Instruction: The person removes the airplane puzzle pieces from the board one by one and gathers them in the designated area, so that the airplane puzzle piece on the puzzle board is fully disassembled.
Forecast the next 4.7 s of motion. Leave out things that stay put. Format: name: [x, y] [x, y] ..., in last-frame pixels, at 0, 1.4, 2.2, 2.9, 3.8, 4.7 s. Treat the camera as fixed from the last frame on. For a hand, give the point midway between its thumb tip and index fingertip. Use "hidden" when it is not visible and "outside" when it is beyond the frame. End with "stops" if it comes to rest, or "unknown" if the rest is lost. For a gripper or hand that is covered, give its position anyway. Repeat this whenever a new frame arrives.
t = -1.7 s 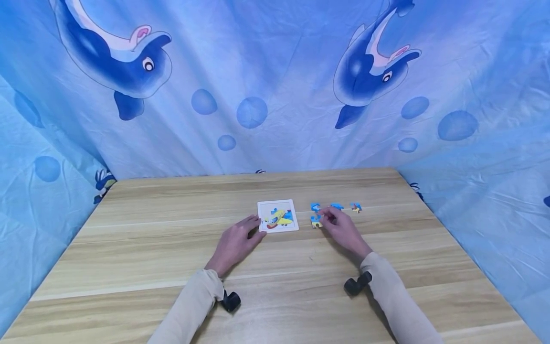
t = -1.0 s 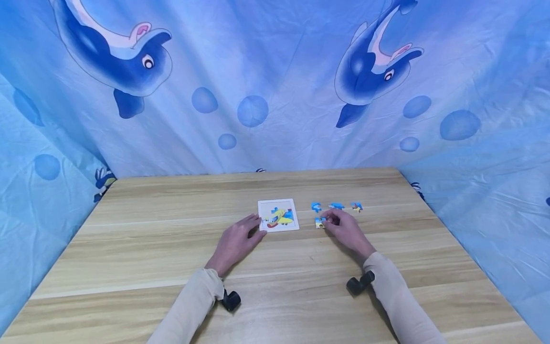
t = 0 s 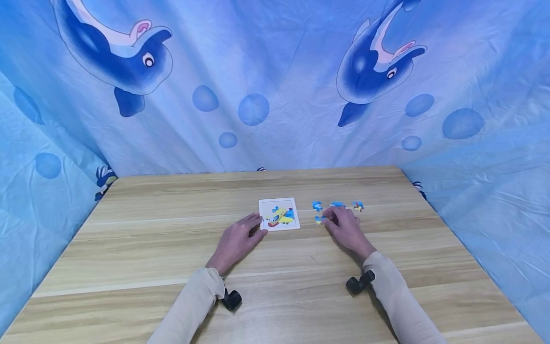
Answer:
right hand: [319, 219] [275, 211] [272, 210] [272, 209] [273, 210] [281, 209]

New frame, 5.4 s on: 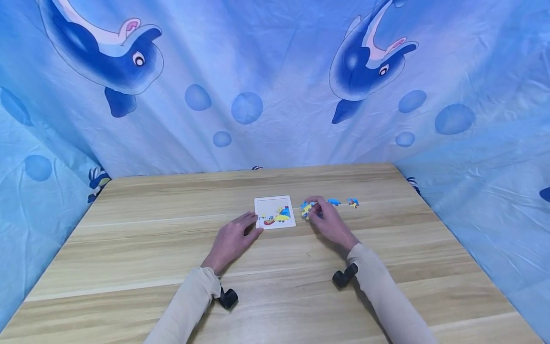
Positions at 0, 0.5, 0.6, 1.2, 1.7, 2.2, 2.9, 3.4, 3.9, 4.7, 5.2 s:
yellow and blue cross-shaped puzzle piece: [307, 208] [323, 212] [327, 212] [338, 216] [338, 217] [339, 218] hidden hidden [338, 218] stops
right hand: [303, 209] [318, 212] [321, 212] [335, 215] [335, 216] [335, 219] [328, 213] [312, 212] [295, 211] [279, 211] [277, 211]

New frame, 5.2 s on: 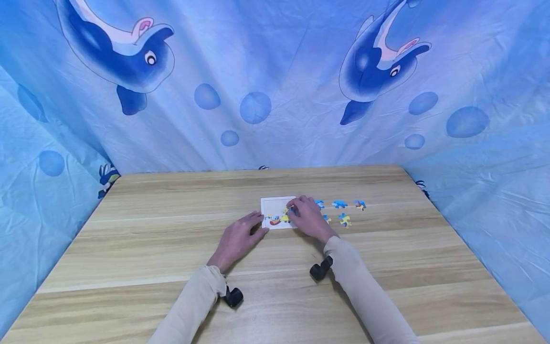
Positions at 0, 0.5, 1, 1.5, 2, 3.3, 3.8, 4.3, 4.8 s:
blue, yellow and red puzzle piece: [292, 211] [292, 211] [291, 210] [290, 211] [291, 210] [290, 208] [306, 209] [323, 208] [340, 213]
right hand: [283, 211] [283, 211] [284, 210] [285, 213] [285, 212] [286, 208] [303, 208] [320, 210] [338, 212]

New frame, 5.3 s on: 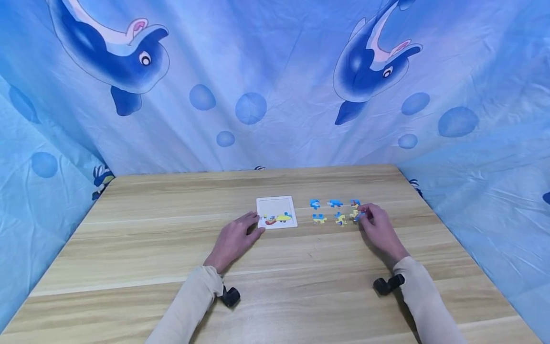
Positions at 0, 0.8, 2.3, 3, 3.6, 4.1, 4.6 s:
right hand: [356, 214] [361, 218] [323, 211] [289, 215] [269, 219] [261, 220] [261, 219]

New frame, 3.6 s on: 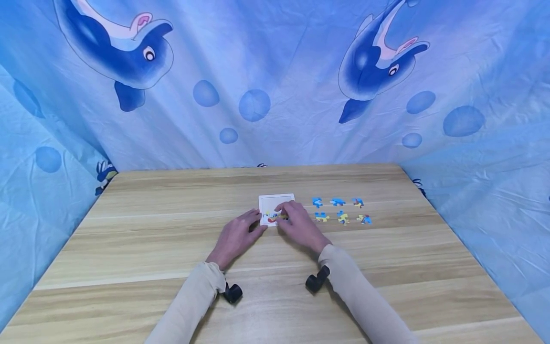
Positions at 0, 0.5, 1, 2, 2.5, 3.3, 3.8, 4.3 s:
white and red corner puzzle piece: [268, 220] [268, 219] [268, 219] [268, 217] [268, 216] [288, 220] [305, 224] [321, 230]
right hand: [271, 217] [264, 217] [264, 217] [264, 214] [265, 212] [286, 215] [303, 220] [319, 227]

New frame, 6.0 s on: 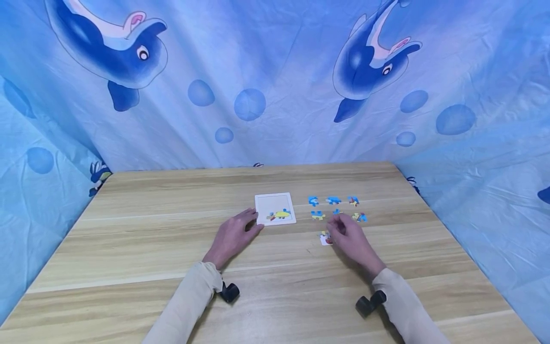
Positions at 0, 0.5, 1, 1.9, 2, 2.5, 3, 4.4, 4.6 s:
right hand: [324, 228] [309, 219] [291, 216] [271, 217] stops

